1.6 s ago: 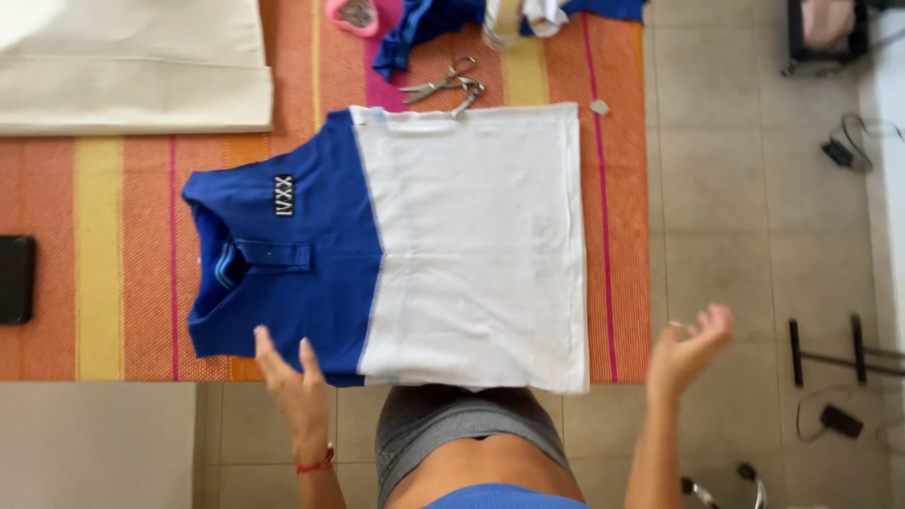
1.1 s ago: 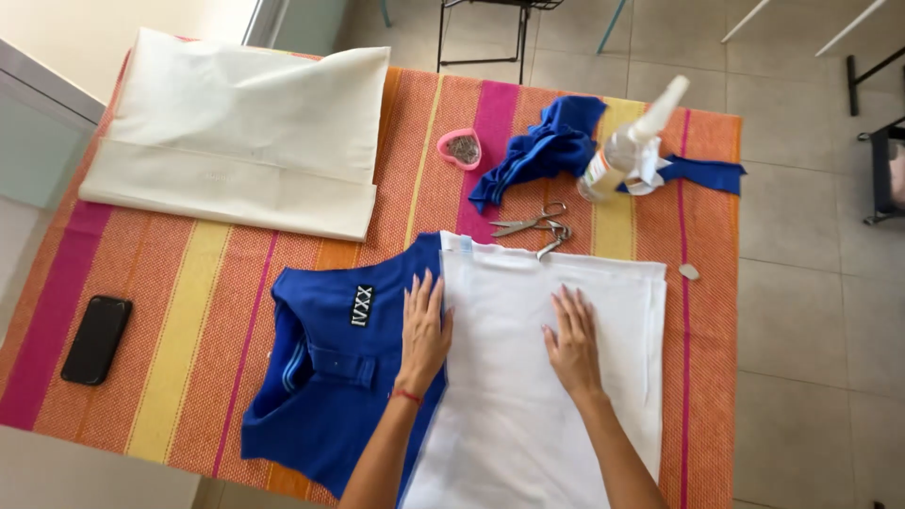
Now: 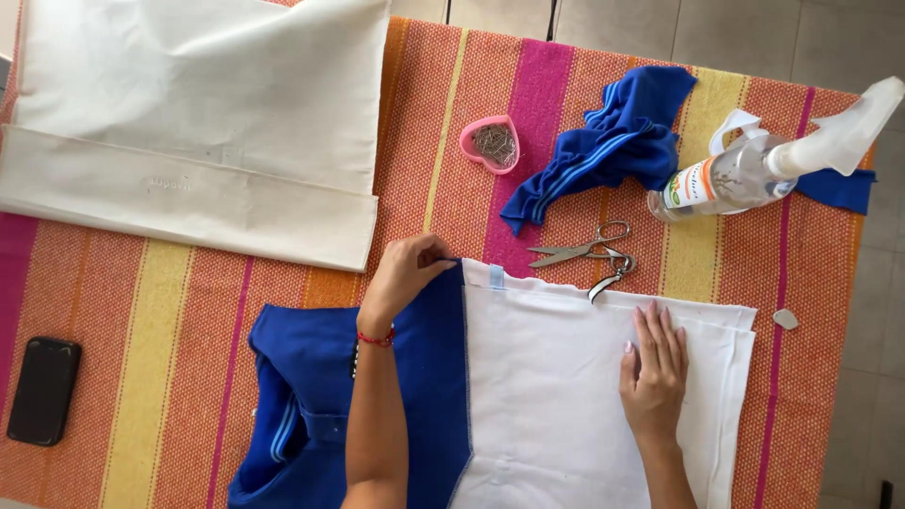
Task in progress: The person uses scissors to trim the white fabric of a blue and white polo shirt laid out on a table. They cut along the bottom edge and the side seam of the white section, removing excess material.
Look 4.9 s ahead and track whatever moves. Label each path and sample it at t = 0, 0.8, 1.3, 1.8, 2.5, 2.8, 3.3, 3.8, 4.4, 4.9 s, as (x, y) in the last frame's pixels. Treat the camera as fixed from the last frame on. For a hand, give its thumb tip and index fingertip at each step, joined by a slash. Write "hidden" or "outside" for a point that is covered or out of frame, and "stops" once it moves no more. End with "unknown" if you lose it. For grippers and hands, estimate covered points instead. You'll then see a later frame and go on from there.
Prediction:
blue and white polo shirt: (481, 413) (487, 416) (507, 419) (492, 418) (477, 416) stops
metal scissors: (587, 252) (586, 236) (736, 284) (786, 270) (539, 303) (537, 297) (520, 290) (505, 289) stops
white fabric strip: (601, 297) (581, 282) (617, 295) (612, 263) (606, 258) (601, 257) stops
left hand: (455, 265)/(450, 264) (516, 259)/(503, 254) (527, 271)/(514, 262) (468, 273)/(462, 265) (466, 278)/(460, 259) (459, 271)/(456, 265) (455, 265)/(456, 261) stops
right hand: (634, 344)/(639, 312) (608, 247)/(608, 236) (732, 291)/(733, 284) (776, 284)/(784, 278) (550, 303)/(528, 314) (555, 329)/(543, 306) (534, 328)/(536, 307) (512, 323)/(522, 306) stops

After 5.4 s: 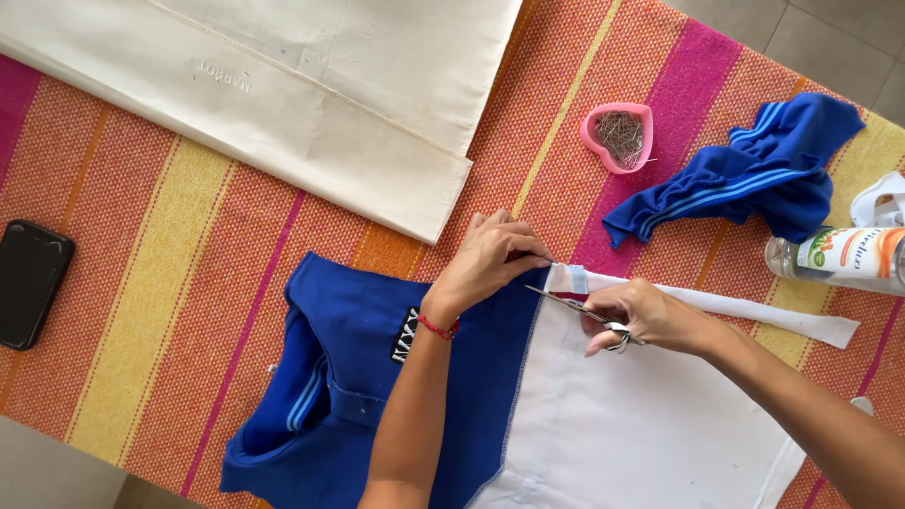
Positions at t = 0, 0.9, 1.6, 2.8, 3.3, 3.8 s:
metal scissors: (588, 311) (581, 311) (576, 308) (567, 379) (584, 445) (584, 445)
white fabric strip: (707, 303) (702, 299) (698, 299) (706, 293) (801, 357) outside
left hand: (548, 268)/(549, 263) (548, 265)/(551, 260) (552, 260)/(555, 255) (551, 242)/(555, 239) (715, 481)/(714, 480) outside
right hand: (584, 355)/(589, 332) (574, 352)/(589, 331) (568, 344)/(585, 325) (572, 402)/(579, 383) outside/(732, 508) outside

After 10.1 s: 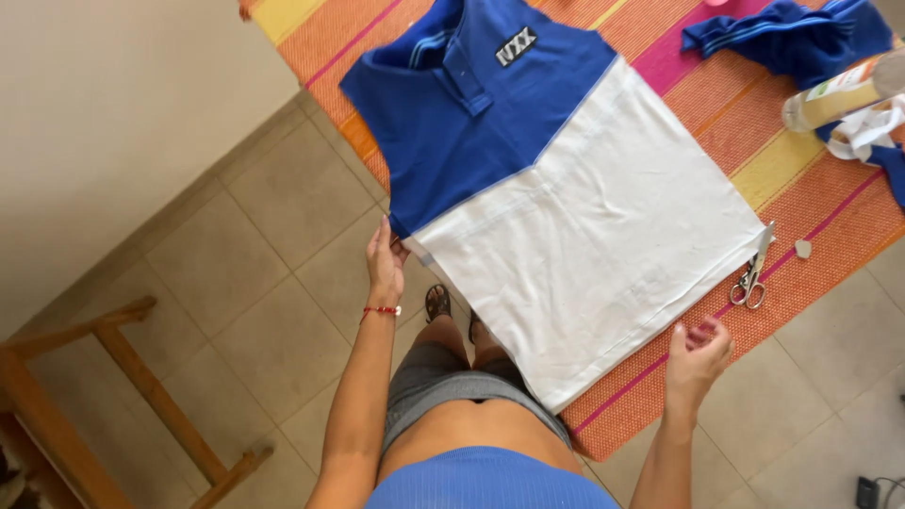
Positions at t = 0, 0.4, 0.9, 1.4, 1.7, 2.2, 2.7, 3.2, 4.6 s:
blue and white polo shirt: (544, 191) (533, 189) (531, 182) (536, 172) (538, 144) (529, 118) (536, 93) (543, 98) (543, 130)
left hand: (386, 216)/(398, 213) (375, 140)/(382, 141) (369, 49)/(365, 33) (415, 7)/outside outside outside outside outside (520, 4)/outside
right hand: (685, 323)/(706, 318) (656, 335)/(672, 335) (656, 316)/(666, 332) (581, 149)/(599, 130) (457, 65)/(468, 31) (424, 33)/(440, 7) outside outside (582, 39)/(594, 44)

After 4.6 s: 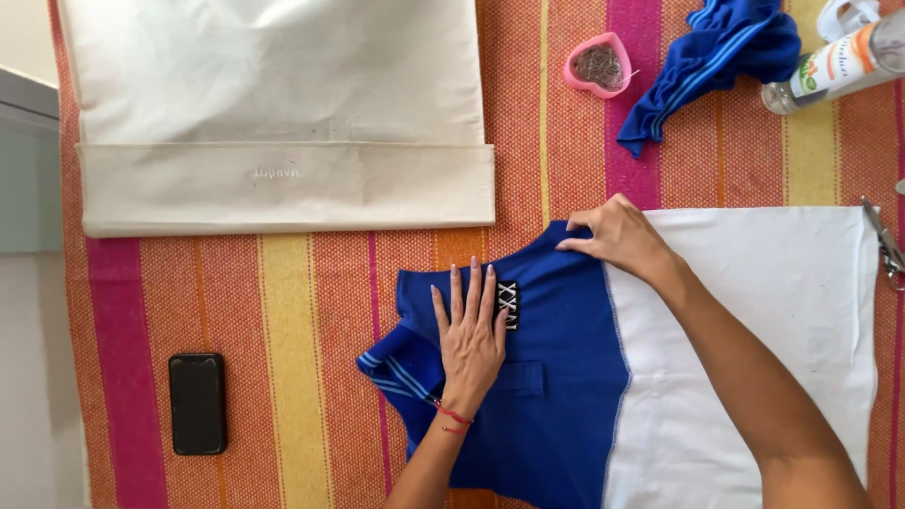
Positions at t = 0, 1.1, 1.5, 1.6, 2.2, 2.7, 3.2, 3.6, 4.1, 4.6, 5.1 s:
blue and white polo shirt: (629, 368) (646, 365) (653, 362) (654, 365) (667, 362) (668, 371) (665, 371) (647, 371) (663, 371) (632, 324) (615, 316)
left hand: (506, 306)/(492, 266) (569, 234)/(554, 234) (568, 227)/(556, 233) (568, 226)/(555, 229) (657, 269)/(659, 233) (661, 268)/(666, 234) (514, 258)/(484, 234) (511, 286)/(482, 274) (503, 284)/(492, 282) (476, 225)/(459, 223) (397, 415)/(370, 408)
right hand: (559, 246)/(569, 234) (623, 230)/(642, 219) (630, 221)/(648, 216) (631, 221)/(649, 217) (737, 235)/(760, 219) (830, 219)/(848, 209) (831, 235)/(848, 208) (826, 237)/(836, 219) (898, 224)/outside (832, 180)/(862, 161) (841, 444)/(880, 446)

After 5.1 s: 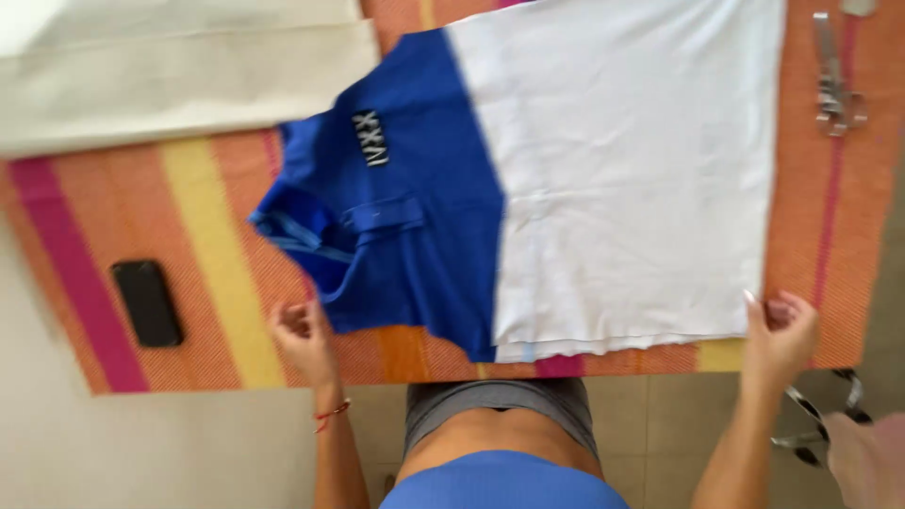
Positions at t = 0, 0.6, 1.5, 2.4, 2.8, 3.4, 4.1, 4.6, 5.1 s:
blue and white polo shirt: (516, 191) (501, 219) (487, 243) (486, 237) (492, 227) (498, 223) (517, 218) (518, 221) (514, 230)
left hand: (313, 307)/(287, 304) (311, 314)/(303, 315) (301, 313)/(297, 315) (322, 334)/(280, 315) (307, 330)/(309, 334) (441, 377)/(455, 359) (459, 369)/(479, 356) (462, 367)/(482, 356) (457, 373)/(474, 362)
right hand: (752, 294)/(789, 290) (695, 317)/(718, 322) (467, 361)/(452, 358) (471, 328)/(452, 330) (467, 354)/(447, 353) (474, 360)/(466, 355) (740, 324)/(785, 314) (767, 329)/(785, 327) (764, 307)/(781, 313)

